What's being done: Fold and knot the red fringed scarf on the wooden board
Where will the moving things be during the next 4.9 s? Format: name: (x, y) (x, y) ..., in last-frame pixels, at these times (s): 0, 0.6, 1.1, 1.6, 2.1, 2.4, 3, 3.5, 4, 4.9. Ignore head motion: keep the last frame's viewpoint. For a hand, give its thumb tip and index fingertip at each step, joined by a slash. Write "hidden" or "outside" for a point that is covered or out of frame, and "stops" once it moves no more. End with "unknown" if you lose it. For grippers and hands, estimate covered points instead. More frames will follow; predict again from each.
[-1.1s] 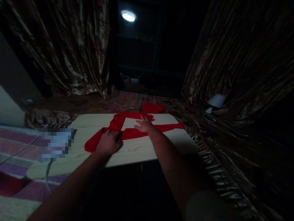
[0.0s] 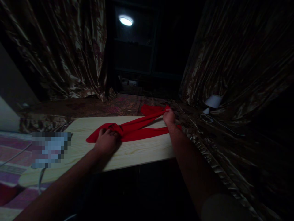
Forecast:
long red fringed scarf: (133, 129) (137, 130) (131, 133) (128, 136) (128, 136) (130, 136) (128, 138) (128, 134) (128, 129) (130, 130)
left hand: (118, 140)/(119, 138) (113, 139)/(113, 134) (115, 130)/(114, 126) (95, 130)/(96, 128) unknown
right hand: (167, 113)/(166, 110) (155, 124)/(155, 121) (133, 141)/(134, 132) (131, 145)/(132, 132) (133, 141)/(134, 136) (133, 140)/(136, 138) (132, 140)/(130, 138) (140, 135)/(141, 132) (149, 125)/(148, 121) (146, 130)/(150, 124)

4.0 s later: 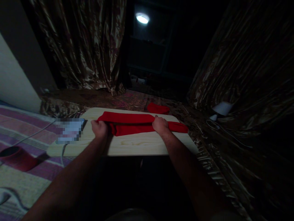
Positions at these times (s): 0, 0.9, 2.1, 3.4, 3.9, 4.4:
long red fringed scarf: (136, 123) (138, 124) (144, 129) (144, 129) stops
left hand: (101, 122)/(100, 122) (100, 122)/(99, 121) (122, 127)/(124, 121) (123, 128)/(122, 122) stops
right hand: (156, 121)/(156, 118) (153, 126)/(156, 121) (166, 129)/(163, 127) (176, 133)/(171, 132) (184, 141)/(178, 137) (184, 137)/(181, 135)

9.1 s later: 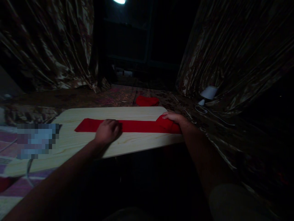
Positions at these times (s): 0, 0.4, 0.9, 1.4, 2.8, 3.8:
long red fringed scarf: (136, 126) (135, 126) (135, 127) (127, 126) (142, 125) (133, 125)
left hand: (119, 126)/(119, 125) (160, 136)/(162, 128) (160, 124)/(160, 120) (151, 124)/(147, 109) (136, 124)/(135, 123) (111, 122)/(103, 118)
right hand: (162, 119)/(160, 118) (167, 113)/(166, 110) (165, 115)/(165, 115) (156, 120)/(159, 124) stops

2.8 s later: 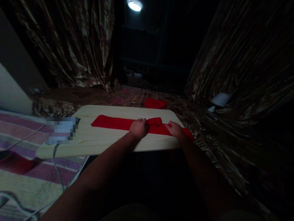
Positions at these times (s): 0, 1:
long red fringed scarf: (151, 126) (142, 126)
left hand: (146, 125)/(145, 124) (123, 120)/(116, 116)

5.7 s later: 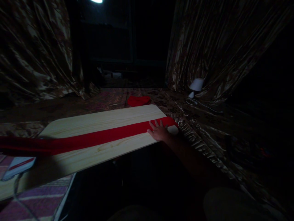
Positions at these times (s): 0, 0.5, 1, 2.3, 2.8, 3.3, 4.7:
long red fringed scarf: (101, 137) (106, 131) (111, 131) (110, 129) (112, 130) (117, 128) (116, 126)
right hand: (147, 130)/(150, 122) (159, 119)/(160, 116) (141, 123)/(142, 117) (128, 121)/(129, 121) (131, 124)/(134, 121) (139, 122)/(143, 116) (140, 121)/(138, 121)

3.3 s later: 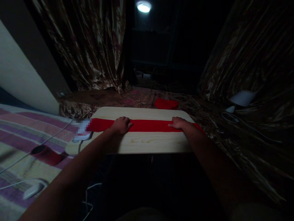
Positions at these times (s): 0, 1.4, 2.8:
right hand: (168, 126)/(172, 121) (170, 126)/(168, 125) (173, 126)/(175, 124)

